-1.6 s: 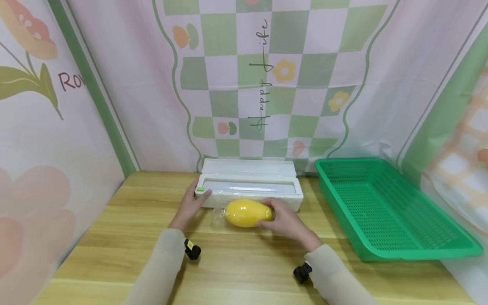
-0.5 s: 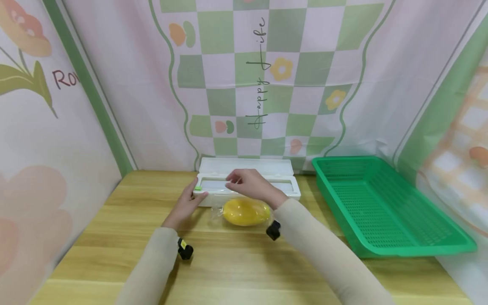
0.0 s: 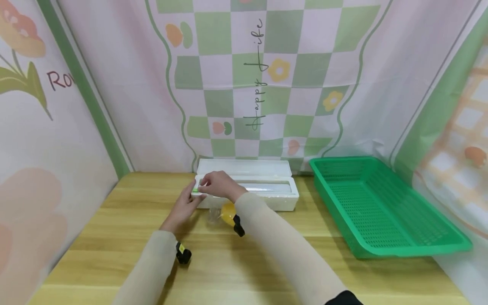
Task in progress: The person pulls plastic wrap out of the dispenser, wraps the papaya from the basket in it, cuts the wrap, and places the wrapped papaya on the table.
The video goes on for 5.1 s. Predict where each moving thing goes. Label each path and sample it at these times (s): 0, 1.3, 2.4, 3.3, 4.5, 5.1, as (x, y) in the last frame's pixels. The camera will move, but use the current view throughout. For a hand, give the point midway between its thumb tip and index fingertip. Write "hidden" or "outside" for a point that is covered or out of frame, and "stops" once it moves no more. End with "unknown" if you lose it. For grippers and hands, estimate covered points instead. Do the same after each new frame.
small green slide cutter: (195, 190) (197, 191) (202, 190) (210, 191) (220, 191) (233, 191)
right hand: (210, 188) (210, 192) (214, 192) (223, 192) (233, 192) (245, 193)

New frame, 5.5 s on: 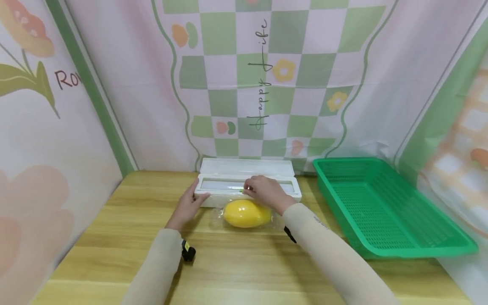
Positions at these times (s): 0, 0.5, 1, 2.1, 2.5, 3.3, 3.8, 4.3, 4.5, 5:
small green slide cutter: (242, 191) (245, 191) (250, 191) (275, 192) (276, 192) (294, 192) stops
right hand: (254, 193) (258, 193) (262, 193) (287, 194) (290, 195) (307, 194) (309, 194) (297, 193) (284, 202) (270, 218)

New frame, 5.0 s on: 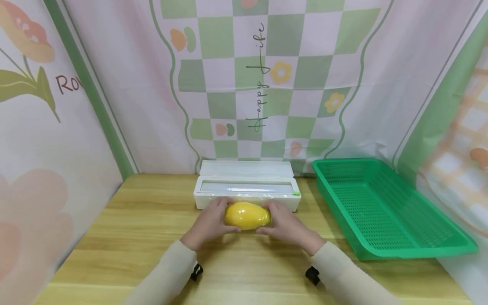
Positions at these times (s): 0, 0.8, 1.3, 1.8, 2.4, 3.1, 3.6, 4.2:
yellow papaya in plastic wrap: (247, 215) (247, 214) (247, 214) (248, 227) (247, 230) (246, 227) (249, 233) (251, 236)
left hand: (248, 215) (249, 212) (251, 211) (246, 224) (239, 224) (246, 215) (243, 209) (246, 228)
right hand: (269, 219) (268, 213) (269, 212) (272, 223) (272, 218) (262, 222) (260, 226) (261, 227)

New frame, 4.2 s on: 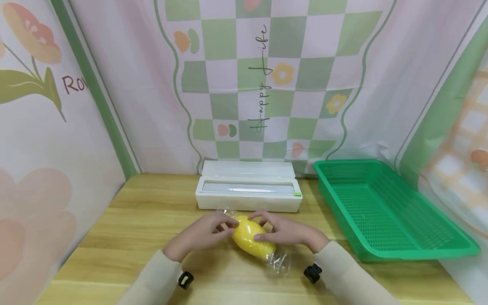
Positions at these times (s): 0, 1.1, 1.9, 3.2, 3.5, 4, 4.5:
left hand: (247, 228) (252, 239) (262, 265) (264, 237) stops
right hand: (262, 227) (264, 223) (265, 222) (274, 238) (276, 265) (269, 266) (273, 249)

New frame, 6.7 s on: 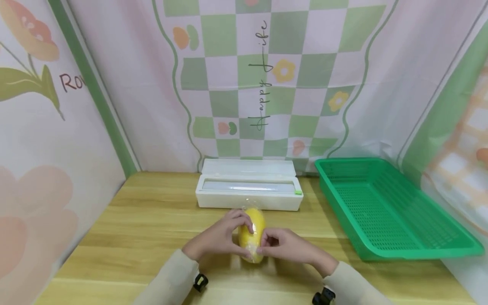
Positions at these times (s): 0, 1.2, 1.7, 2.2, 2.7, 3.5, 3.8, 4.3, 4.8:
left hand: (262, 246) (265, 218) (265, 216) (265, 215) (266, 210) (264, 205) (264, 204) (264, 202) (271, 216)
right hand: (271, 249) (268, 221) (268, 220) (265, 220) (269, 219) (267, 219) (268, 219) (269, 218) (265, 218)

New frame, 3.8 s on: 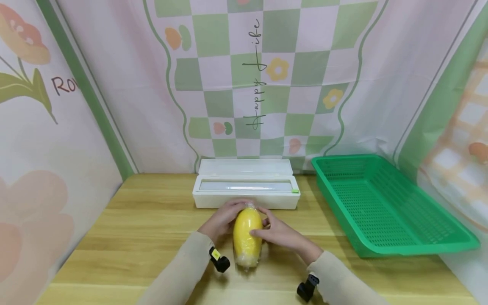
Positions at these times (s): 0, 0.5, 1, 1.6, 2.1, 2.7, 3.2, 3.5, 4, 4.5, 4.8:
left hand: (261, 203) (261, 202) (268, 215) (265, 211) (263, 210) (263, 210) (259, 250) (263, 249) (263, 234) (261, 232) (260, 230)

